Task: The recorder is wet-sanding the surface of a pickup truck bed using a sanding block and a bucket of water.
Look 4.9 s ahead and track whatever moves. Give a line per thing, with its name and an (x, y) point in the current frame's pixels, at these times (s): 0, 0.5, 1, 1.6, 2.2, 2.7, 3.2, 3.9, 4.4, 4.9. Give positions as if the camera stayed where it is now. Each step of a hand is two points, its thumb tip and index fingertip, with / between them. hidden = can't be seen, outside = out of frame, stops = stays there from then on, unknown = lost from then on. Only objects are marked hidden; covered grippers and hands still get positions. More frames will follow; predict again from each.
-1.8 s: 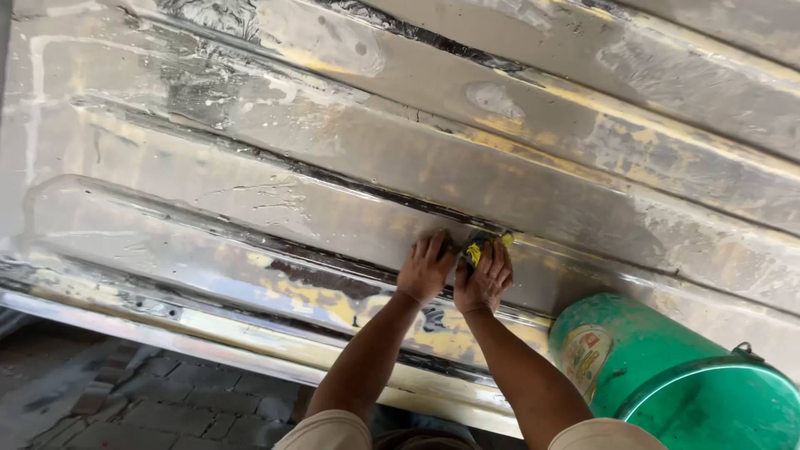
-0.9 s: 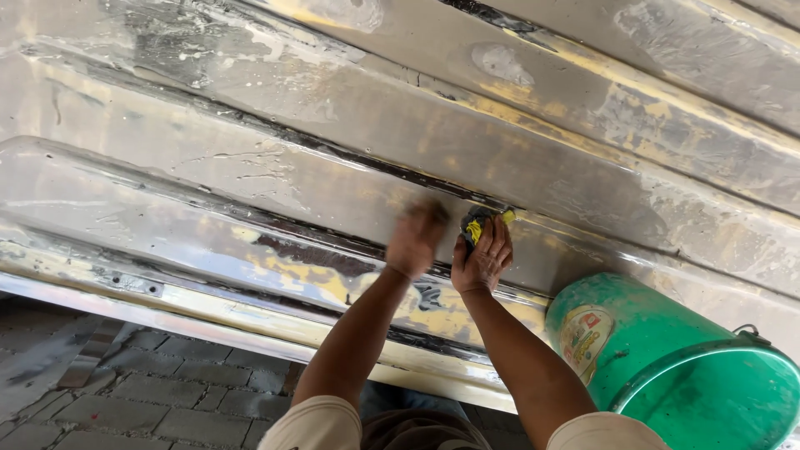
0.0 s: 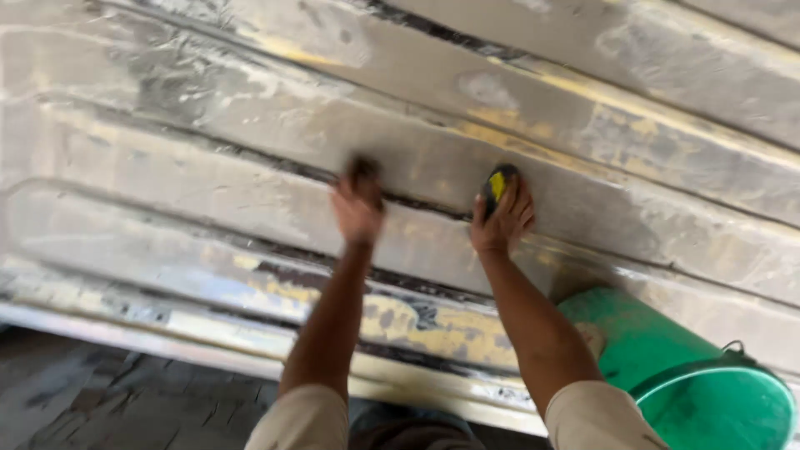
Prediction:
small dark sanding block: (364, 171) (399, 198) (400, 193) (428, 210) (381, 190) (362, 188) (354, 209) (281, 232) (237, 254) (262, 269)
yellow and gray rag: (500, 186) (467, 221) (465, 223) (466, 220) (467, 224) (469, 223) (468, 221) (403, 245) (364, 248) (250, 231)
left hand: (380, 192)/(373, 177) (412, 212)/(412, 202) (410, 209)/(412, 201) (428, 230)/(431, 214) (385, 205)/(383, 191) (370, 206)/(368, 183) (360, 224)/(343, 207) (290, 249)/(284, 234) (251, 253)/(241, 247) (275, 274)/(263, 269)
right hand: (479, 196)/(515, 178) (456, 236)/(485, 212) (443, 238)/(473, 214) (443, 240)/(473, 213) (445, 239)/(476, 215) (444, 239)/(474, 213) (446, 239)/(474, 213) (390, 264)/(409, 236) (352, 266)/(364, 232) (269, 242)/(254, 233)

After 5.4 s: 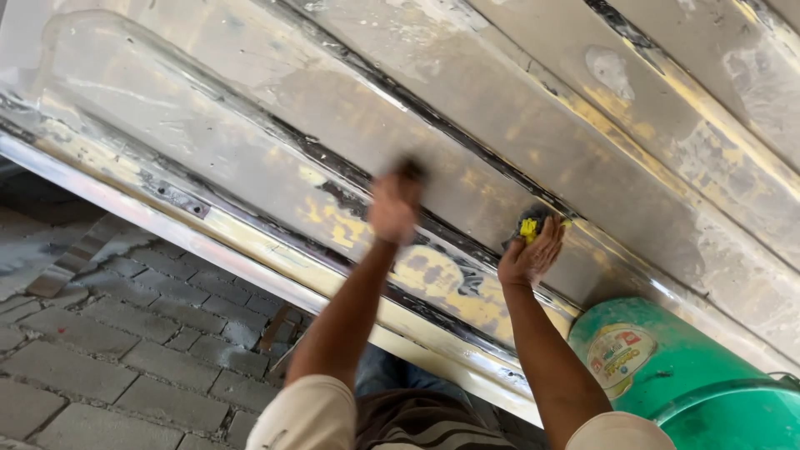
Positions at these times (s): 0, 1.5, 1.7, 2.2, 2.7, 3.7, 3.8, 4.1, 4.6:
small dark sanding block: (409, 171) (411, 130) (477, 187) (472, 176) (477, 214) (478, 210) (471, 209) (405, 160) (417, 176)
left hand: (411, 188)/(389, 171) (419, 152)/(415, 135) (464, 208)/(488, 196) (468, 199)/(483, 189) (465, 230)/(479, 220) (467, 226)/(472, 213) (463, 228)/(472, 218) (405, 173)/(413, 164) (406, 196)/(420, 195)

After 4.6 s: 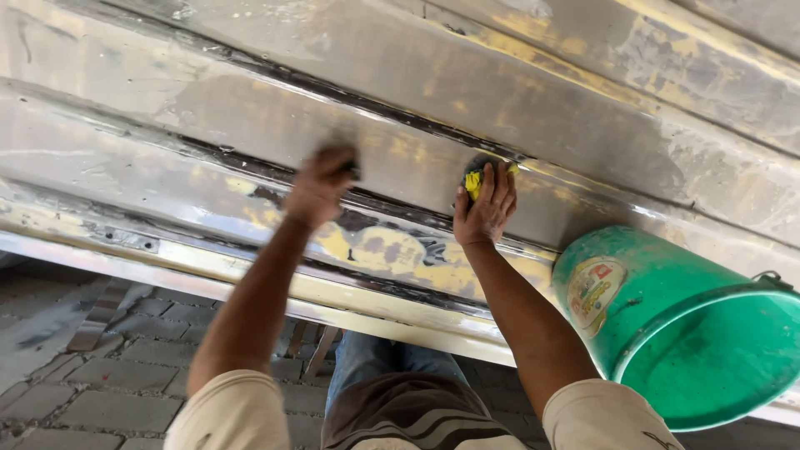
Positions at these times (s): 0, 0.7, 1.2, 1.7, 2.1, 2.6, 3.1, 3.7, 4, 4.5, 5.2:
small dark sanding block: (344, 164) (443, 197) (430, 189) (401, 182) (291, 141) (338, 142) (378, 137) (298, 118) (456, 203) (395, 180) (217, 178)
yellow and gray rag: (481, 179) (519, 203) (518, 201) (518, 201) (517, 202) (517, 201) (519, 202) (517, 202) (517, 202) (518, 199) (335, 150)
left hand: (340, 187)/(352, 182) (436, 214)/(449, 215) (427, 198)/(438, 206) (395, 202)/(409, 198) (319, 163)/(326, 146) (342, 161)/(342, 138) (374, 168)/(380, 144) (331, 137)/(317, 129) (439, 214)/(456, 211) (385, 199)/(396, 189) (223, 188)/(220, 190)
right hand: (462, 189)/(491, 164) (506, 204)/(532, 195) (504, 204)/(533, 193) (504, 205)/(533, 195) (503, 205)/(530, 194) (504, 202)/(530, 194) (506, 206)/(533, 194) (502, 205)/(530, 195) (500, 204)/(526, 193) (501, 201)/(530, 191) (328, 165)/(335, 142)

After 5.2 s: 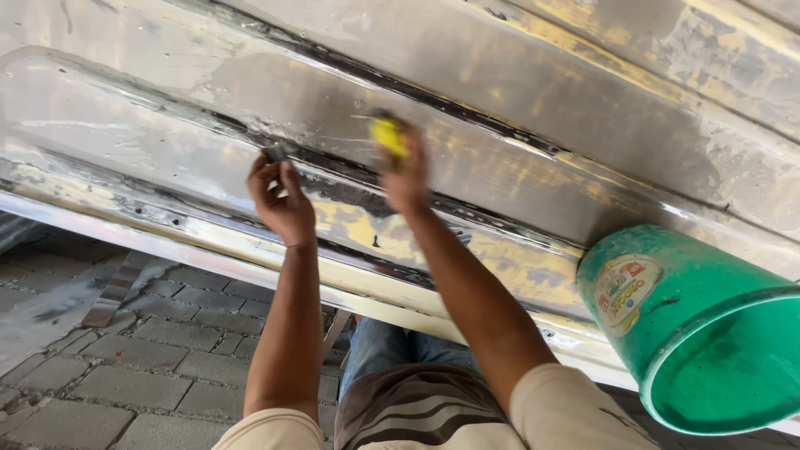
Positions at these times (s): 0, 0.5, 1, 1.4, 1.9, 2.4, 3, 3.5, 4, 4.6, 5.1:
small dark sanding block: (274, 155) (324, 148) (334, 150) (316, 130) (453, 173) (462, 166) (490, 136) (500, 168) (470, 160) (350, 112) (354, 109)
yellow and gray rag: (389, 132) (376, 101) (542, 200) (352, 136) (536, 198) (537, 191) (546, 197) (544, 195) stops
left hand: (279, 166)/(275, 168) (335, 154)/(328, 154) (345, 158)/(336, 158) (329, 141)/(320, 142) (459, 187)/(460, 185) (457, 182)/(458, 163) (487, 155)/(495, 143) (493, 182)/(503, 173) (472, 179)/(475, 165) (360, 126)/(359, 128) (364, 121)/(358, 121)
right hand: (380, 148)/(389, 125) (362, 141)/(366, 94) (509, 217)/(535, 201) (364, 177)/(349, 150) (532, 202)/(556, 204) (532, 192)/(561, 169) (534, 190)/(565, 168) (532, 190)/(565, 168) (530, 187)/(561, 165) stops

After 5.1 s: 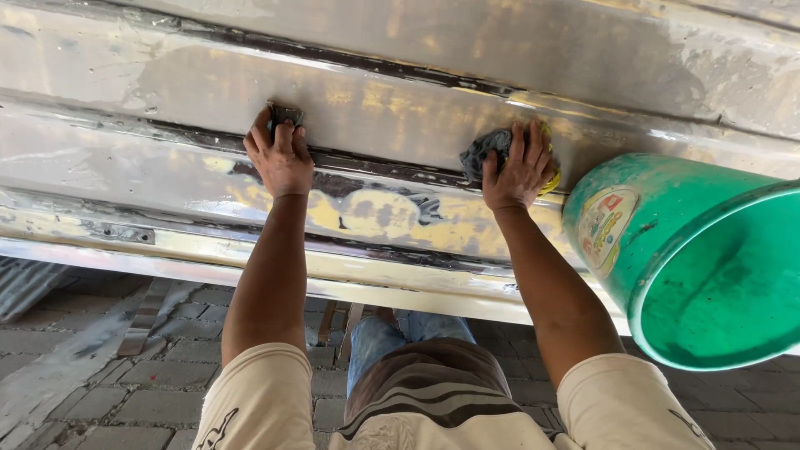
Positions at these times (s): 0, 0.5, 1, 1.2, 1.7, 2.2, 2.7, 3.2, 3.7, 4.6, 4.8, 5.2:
small dark sanding block: (284, 117) (283, 119) (284, 119) (347, 145) (338, 155) (317, 145) (285, 145) (291, 145) (319, 145) (471, 159) (317, 136) (441, 156)
yellow and gray rag: (505, 155) (505, 154) (487, 160) (471, 185) (486, 214) (487, 219) stops
left hand: (298, 127)/(292, 129) (298, 128)/(292, 130) (300, 132)/(294, 132) (355, 156)/(355, 154) (352, 170)/(351, 161) (327, 163)/(326, 142) (305, 153)/(304, 135) (296, 162)/(296, 142) (331, 160)/(346, 152) (460, 172)/(477, 160) (320, 158)/(332, 143) (420, 166)/(439, 160)
right hand: (491, 154)/(517, 124) (491, 151)/(517, 121) (458, 160)/(488, 126) (455, 189)/(463, 163) (463, 218)/(495, 186) (462, 230)/(483, 194) stops

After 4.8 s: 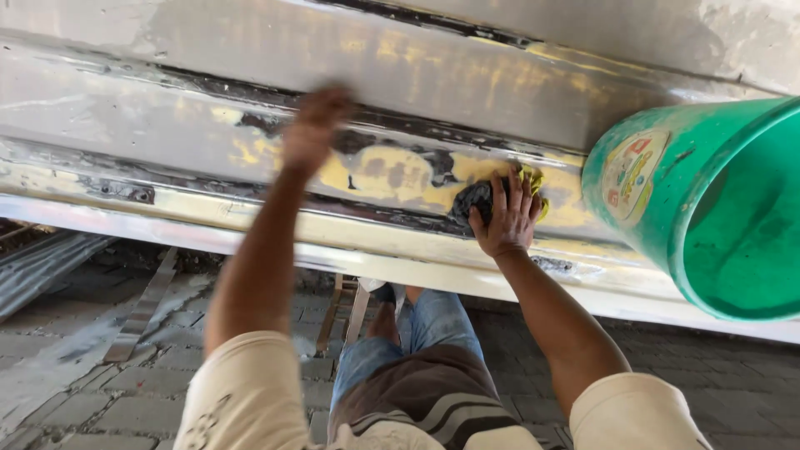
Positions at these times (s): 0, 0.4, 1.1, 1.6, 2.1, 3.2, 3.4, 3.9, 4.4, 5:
small dark sanding block: (335, 99) (457, 130) (343, 139) (385, 158) (453, 176) (440, 199) (295, 165) (329, 142) (339, 131) (318, 129)
left hand: (336, 123)/(349, 108) (435, 140)/(455, 134) (350, 150)/(360, 146) (385, 177)/(401, 164) (447, 193)/(458, 178) (435, 212)/(443, 200) (323, 177)/(322, 159) (343, 150)/(342, 134) (354, 144)/(344, 131) (343, 136)/(333, 127)

